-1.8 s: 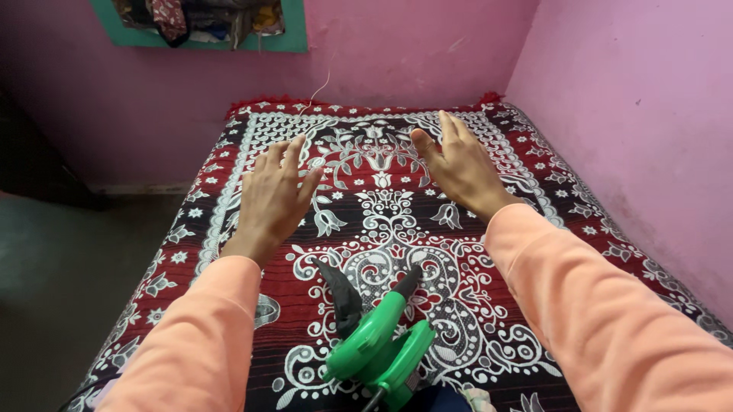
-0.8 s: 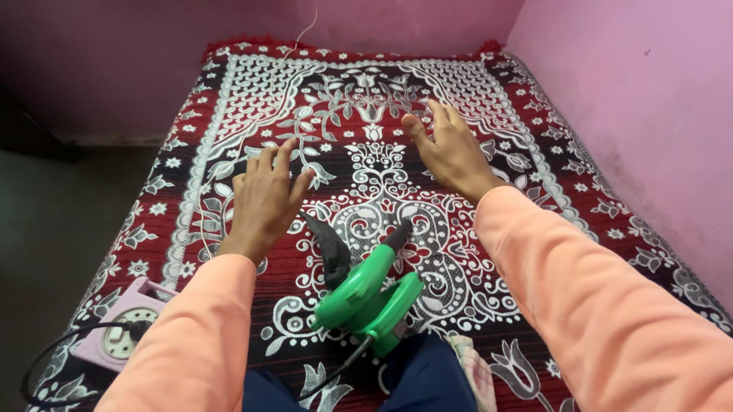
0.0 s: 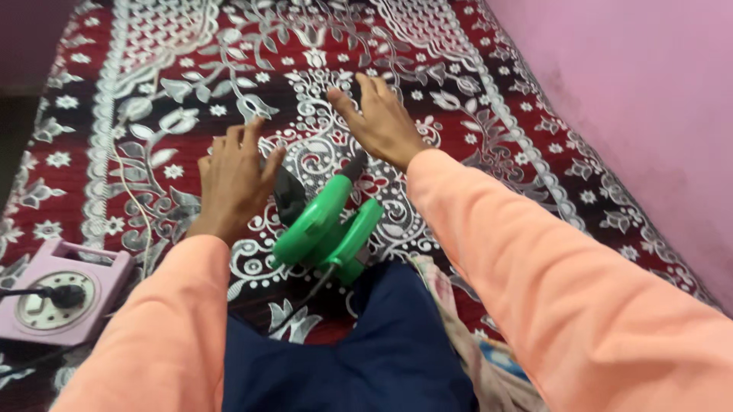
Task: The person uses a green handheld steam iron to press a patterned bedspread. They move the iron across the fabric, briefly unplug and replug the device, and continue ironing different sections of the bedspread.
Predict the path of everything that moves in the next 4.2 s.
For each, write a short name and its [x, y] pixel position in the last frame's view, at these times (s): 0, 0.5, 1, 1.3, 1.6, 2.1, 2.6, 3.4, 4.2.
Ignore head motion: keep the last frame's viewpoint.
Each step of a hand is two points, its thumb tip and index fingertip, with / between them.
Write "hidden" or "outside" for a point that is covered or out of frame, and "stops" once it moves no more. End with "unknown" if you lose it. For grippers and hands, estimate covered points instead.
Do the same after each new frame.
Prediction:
green handheld blower with black nozzle: [324, 229] [324, 229] [338, 252] [338, 245] [336, 248] [314, 250] [271, 255] [239, 235] [252, 256]
left hand: [282, 152]/[258, 119] [316, 221]/[298, 195] [339, 237]/[322, 206] [343, 247]/[326, 199] [340, 244]/[318, 201] [317, 248]/[288, 218] [275, 262]/[214, 230] [209, 205]/[178, 211] [198, 249]/[242, 254]
right hand: [333, 93]/[365, 71] [341, 191]/[368, 169] [345, 228]/[369, 199] [346, 220]/[366, 199] [358, 234]/[384, 203] [337, 232]/[337, 236] [281, 238]/[304, 235] [249, 200]/[258, 196] [262, 206]/[273, 210]

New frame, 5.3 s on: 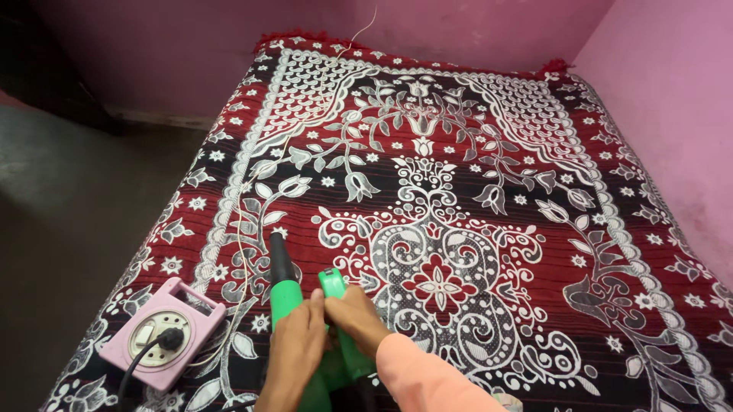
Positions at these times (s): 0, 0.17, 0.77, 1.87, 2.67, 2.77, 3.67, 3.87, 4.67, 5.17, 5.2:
green handheld blower with black nozzle: [309, 349] [305, 347] [285, 337] [257, 345] [244, 335] [245, 335] [269, 341] [272, 336] [282, 334] [284, 340] [284, 340]
left hand: [315, 295]/[323, 312] [318, 286]/[320, 313] [290, 309]/[263, 289] [260, 336]/[225, 327] [246, 323]/[215, 317] [247, 322]/[214, 314] [272, 323]/[244, 316] [278, 313]/[252, 310] [286, 313]/[259, 305] [290, 319]/[268, 310] [290, 319]/[267, 311]
right hand: [319, 300]/[323, 313] [313, 295]/[321, 310] [295, 304]/[299, 313] [265, 309]/[270, 310] [253, 299]/[256, 305] [255, 299]/[260, 302] [281, 305]/[285, 307] [288, 297]/[291, 299] [297, 295]/[300, 299] [301, 302]/[304, 305] [301, 302]/[304, 306]

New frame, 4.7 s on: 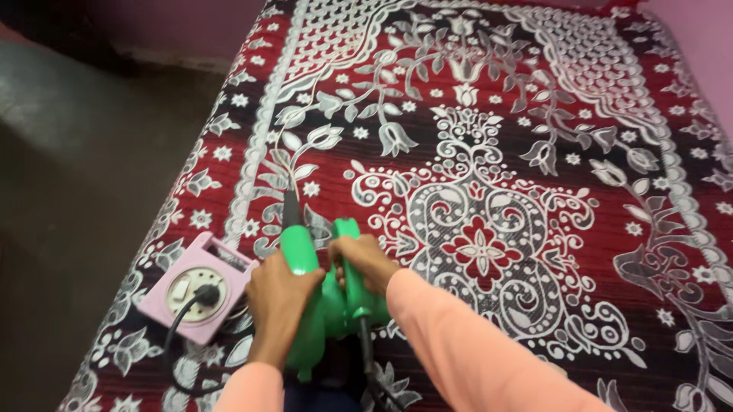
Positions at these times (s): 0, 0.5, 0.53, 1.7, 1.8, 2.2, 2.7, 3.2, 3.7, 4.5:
green handheld blower with black nozzle: [317, 293] [319, 299] [320, 299] [344, 288] [345, 288] [356, 288] [366, 286] [391, 288] [407, 290] [382, 297]
left hand: [322, 273]/[294, 264] [326, 280]/[303, 269] [326, 280]/[301, 270] [349, 271]/[322, 258] [351, 271]/[324, 258] [364, 271]/[331, 260] [374, 272]/[344, 259] [400, 272]/[372, 259] [415, 277]/[384, 261] [390, 280]/[358, 265]
right hand: [331, 254]/[334, 259] [335, 262]/[338, 265] [335, 262]/[338, 265] [356, 252]/[360, 257] [358, 251]/[362, 256] [371, 253]/[375, 258] [383, 252]/[386, 256] [407, 255]/[408, 259] [424, 259]/[425, 263] [397, 261]/[399, 265]

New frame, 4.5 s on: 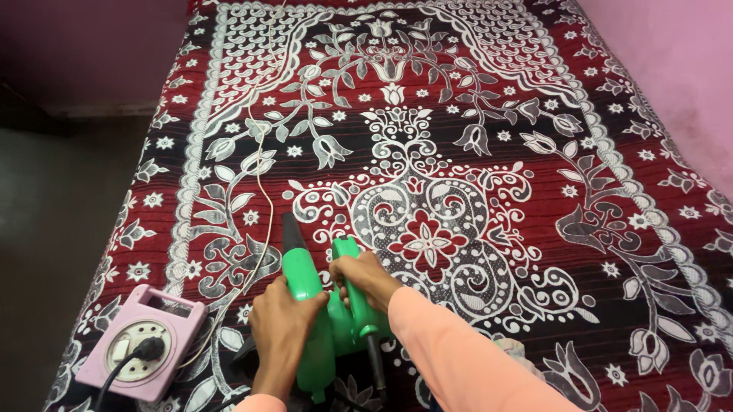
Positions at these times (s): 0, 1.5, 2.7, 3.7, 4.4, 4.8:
green handheld blower with black nozzle: [323, 314] [367, 298] [372, 303] [406, 295] [417, 290] [412, 296]
left hand: [325, 295]/[293, 287] [376, 282]/[331, 247] [381, 290]/[334, 257] [419, 283]/[378, 250] [428, 275]/[392, 246] [418, 279]/[384, 253]
right hand: [332, 274]/[336, 277] [378, 265]/[381, 267] [383, 270]/[387, 275] [420, 262]/[422, 266] [433, 259]/[436, 263] [422, 261]/[426, 264]

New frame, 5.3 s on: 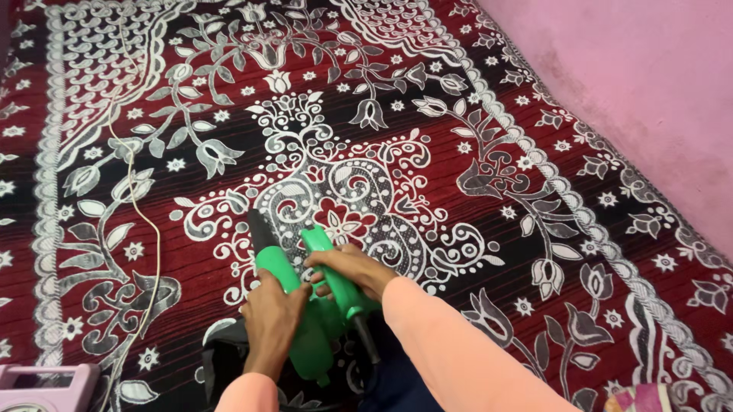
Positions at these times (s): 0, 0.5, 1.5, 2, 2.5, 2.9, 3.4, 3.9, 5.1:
green handheld blower with black nozzle: [308, 303] [309, 307] [276, 325] [275, 330] [275, 337] [249, 356] [256, 350] [274, 334] [220, 379]
left hand: [307, 285]/[260, 274] [310, 286]/[273, 280] [278, 302]/[238, 301] [278, 307]/[241, 304] [275, 315]/[232, 306] [249, 329]/[209, 327] [258, 322]/[220, 320] [273, 306]/[218, 295] [227, 363]/[153, 357]
right hand: [308, 261]/[314, 267] [321, 255]/[324, 269] [283, 275]/[288, 289] [282, 272]/[289, 290] [279, 279]/[286, 295] [249, 294]/[259, 311] [262, 288]/[270, 305] [280, 276]/[286, 292] [205, 321]/[216, 326]

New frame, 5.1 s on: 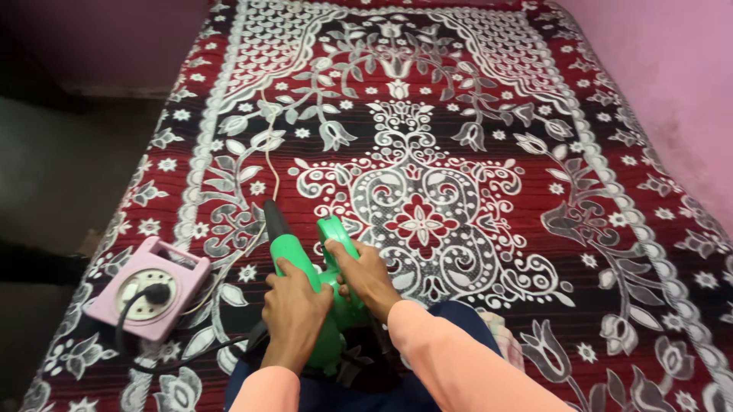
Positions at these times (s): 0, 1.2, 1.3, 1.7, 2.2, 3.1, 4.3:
green handheld blower with black nozzle: [323, 294] [307, 295] [311, 298] [313, 298] [311, 286] [317, 291] [299, 303]
left hand: [329, 285]/[277, 261] [317, 287]/[260, 265] [321, 288]/[263, 267] [321, 292]/[267, 266] [319, 278]/[269, 256] [327, 283]/[272, 259] [311, 292]/[247, 274]
right hand: [330, 241]/[329, 252] [314, 244]/[316, 259] [317, 247]/[319, 264] [322, 247]/[320, 261] [319, 235]/[317, 249] [322, 239]/[322, 252] [295, 251]/[300, 267]

